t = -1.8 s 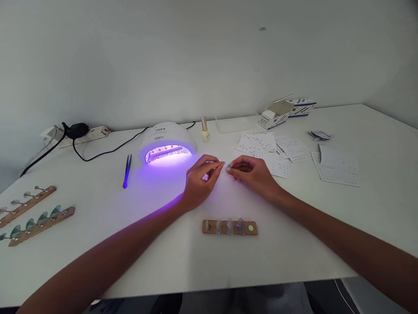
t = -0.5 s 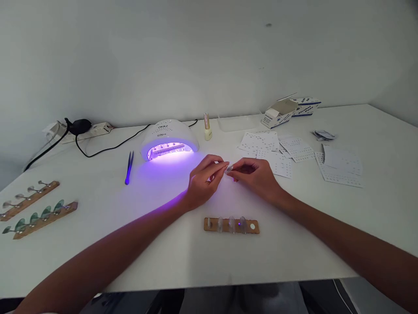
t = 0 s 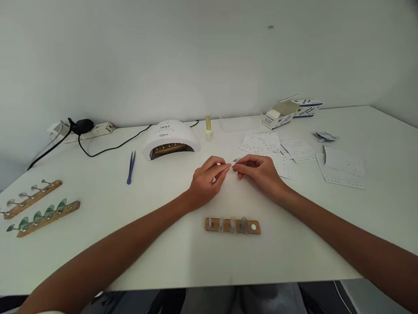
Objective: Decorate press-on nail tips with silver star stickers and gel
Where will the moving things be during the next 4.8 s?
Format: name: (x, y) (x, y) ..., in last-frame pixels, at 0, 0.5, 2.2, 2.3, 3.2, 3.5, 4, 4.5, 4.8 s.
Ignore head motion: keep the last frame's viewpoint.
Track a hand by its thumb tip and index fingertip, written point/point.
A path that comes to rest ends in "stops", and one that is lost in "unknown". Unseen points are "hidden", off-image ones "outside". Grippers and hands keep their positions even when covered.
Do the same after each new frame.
small white wipe: (231, 167) (230, 164) (156, 205) (153, 206) (111, 217) (103, 214) (109, 205) (116, 201) (127, 199)
wooden holder with five nail tips: (170, 149) (170, 149) (132, 160) (130, 162) (111, 185) (101, 197) (141, 186) (171, 183) (358, 163)
left hand: (226, 170)/(233, 166) (225, 168)/(232, 166) (154, 197)/(158, 197) (150, 199)/(155, 199) (110, 206)/(119, 206) (98, 203)/(110, 203) (107, 195)/(114, 197) (114, 192)/(117, 198) (126, 188)/(127, 198)
right hand: (233, 164)/(236, 167) (233, 167)/(235, 166) (165, 169)/(164, 181) (168, 172)/(165, 186) (156, 191)/(156, 188) (191, 173)/(183, 174) (180, 175)/(177, 165) (208, 176)/(207, 170) (359, 175)/(368, 171)

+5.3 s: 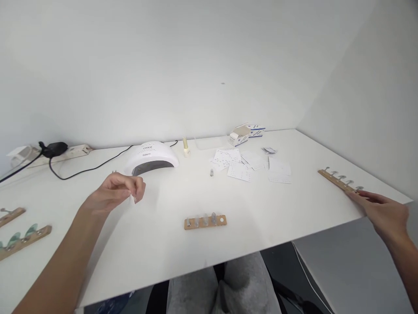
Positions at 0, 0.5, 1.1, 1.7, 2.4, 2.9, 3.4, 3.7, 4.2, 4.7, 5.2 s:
small white wipe: (132, 200) (146, 186) (160, 183) (163, 185) (162, 184) (162, 185) (190, 170) (199, 184) (200, 185) (201, 186) (196, 184)
silver nail tip on metal stand: (214, 218) (214, 218) (214, 218) (214, 218) (214, 218) (214, 215) (198, 182) (200, 188) stops
wooden holder with five nail tips: (340, 184) (325, 180) stops
left hand: (131, 192)/(133, 199) (144, 182)/(144, 188) (158, 179)/(158, 185) (161, 181)/(161, 187) (161, 181)/(159, 187) (160, 181)/(159, 187) (188, 174)/(192, 174) (193, 190)/(202, 185) (192, 191)/(204, 186) (192, 192)/(203, 188) (189, 189)/(199, 183)

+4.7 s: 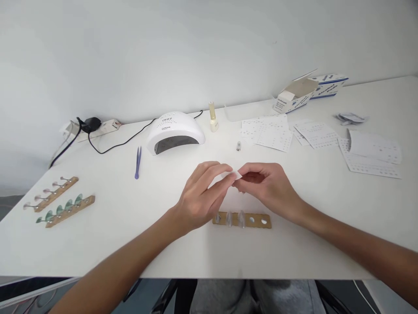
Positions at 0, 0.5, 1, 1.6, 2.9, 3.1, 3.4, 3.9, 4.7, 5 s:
small white wipe: (236, 174) (230, 172) (223, 163) (229, 169) (214, 165) (213, 164) (213, 164) (209, 162) (226, 171) (231, 174)
silver nail tip on metal stand: (232, 177) (231, 178) (236, 166) (237, 164) (240, 162) stops
silver nail tip on metal stand: (241, 218) (241, 218) (241, 218) (241, 218) (241, 218) (241, 218) (241, 221) (239, 208) (231, 175) (231, 180)
left hand: (222, 182)/(241, 178) (219, 177)/(236, 171) (219, 170)/(227, 167) (226, 173)/(232, 172) (211, 161)/(214, 165) (212, 161)/(213, 166) (212, 161)/(213, 167) (208, 159)/(211, 163) (218, 177)/(232, 172) (222, 180)/(238, 176)
right hand: (234, 182)/(235, 187) (232, 184)/(234, 183) (236, 175)/(239, 175) (236, 171)/(240, 174) (258, 175)/(255, 169) (253, 221)/(250, 210) (236, 225)/(236, 222) (235, 210)/(237, 211) (232, 178)/(234, 181) (231, 180)/(233, 185)

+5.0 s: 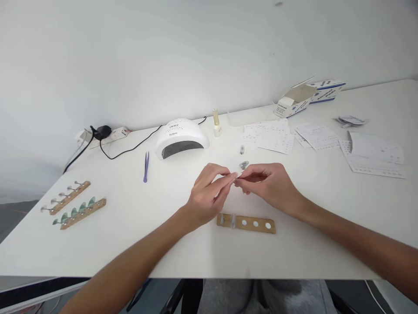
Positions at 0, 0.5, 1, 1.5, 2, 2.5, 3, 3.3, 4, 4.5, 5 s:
small white wipe: (236, 175) (233, 174) (238, 176) (232, 172) (217, 160) (219, 163) (218, 162) (216, 162) (214, 161) (215, 163) (223, 165)
silver nail tip on metal stand: (236, 181) (232, 181) (241, 168) (235, 172) (245, 172) (243, 181) (246, 181) stops
silver nail tip on metal stand: (233, 222) (233, 222) (233, 222) (233, 222) (233, 222) (233, 222) (233, 222) (233, 222) (231, 225) (231, 214) (237, 179)
left hand: (228, 181)/(243, 176) (225, 180)/(240, 174) (226, 181)/(241, 177) (229, 176)/(239, 175) (217, 164)/(221, 166) (218, 165)/(222, 168) (218, 164)/(221, 167) (217, 163)/(219, 168) (215, 163)/(217, 170) (217, 163)/(218, 168) (219, 170)/(228, 168)
right hand: (237, 181)/(239, 185) (236, 183)/(238, 185) (239, 177)/(240, 180) (235, 179)/(240, 179) (246, 175)/(245, 174) (241, 185)/(243, 180) (250, 187)/(246, 181) (268, 195)/(261, 188) (232, 227)/(230, 226) (232, 215)/(234, 217) (243, 179)/(238, 181)

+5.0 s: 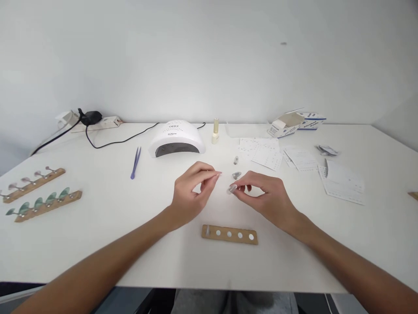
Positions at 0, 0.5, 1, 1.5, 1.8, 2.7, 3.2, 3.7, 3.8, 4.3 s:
small white wipe: (220, 173) (235, 187) (236, 190) (232, 187) (234, 187) (220, 173) (217, 171) (215, 171) stops
silver nail tip on metal stand: (232, 188) (231, 190) (230, 192) (230, 193) (234, 187) (247, 170) (249, 184) stops
left hand: (216, 178)/(225, 177) (224, 192)/(242, 189) (223, 195)/(244, 193) (222, 191)/(240, 189) (223, 192)/(241, 190) (216, 178)/(225, 179) (214, 175)/(222, 175) (213, 173)/(218, 177) stops
right hand: (237, 189)/(232, 190) (236, 191)/(235, 194) (235, 193)/(233, 197) (234, 194)/(233, 198) (234, 194)/(233, 195) (246, 174)/(247, 172) (249, 186)/(250, 187) (272, 179)/(269, 175) (267, 187)/(265, 183) (205, 239)/(204, 238)

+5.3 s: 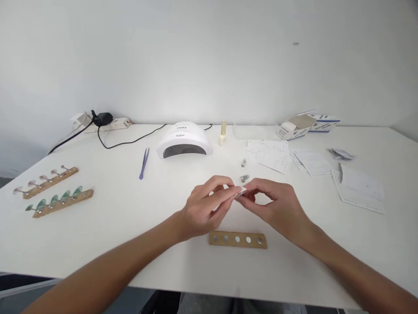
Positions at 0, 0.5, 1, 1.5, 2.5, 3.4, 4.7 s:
small white wipe: (242, 190) (244, 190) (244, 194) (225, 172) (251, 188) hidden hidden
silver nail tip on metal stand: (239, 194) (248, 196) (258, 198) (267, 199) (253, 214) stops
wooden holder strip with five magnets: (238, 240) (238, 240) (238, 240) (238, 240) (238, 240) (238, 240) (188, 179)
left hand: (230, 194)/(247, 190) (231, 195)/(251, 193) (227, 196)/(248, 197) (218, 176)/(229, 176) (235, 182)/(237, 191) (219, 168)/(220, 165) (180, 185)/(176, 177)
right hand: (239, 196)/(242, 201) (242, 196)/(247, 199) (241, 198)/(248, 200) (261, 201)/(264, 201) (264, 196)/(260, 185) (354, 147)/(353, 149) (374, 147)/(357, 140)

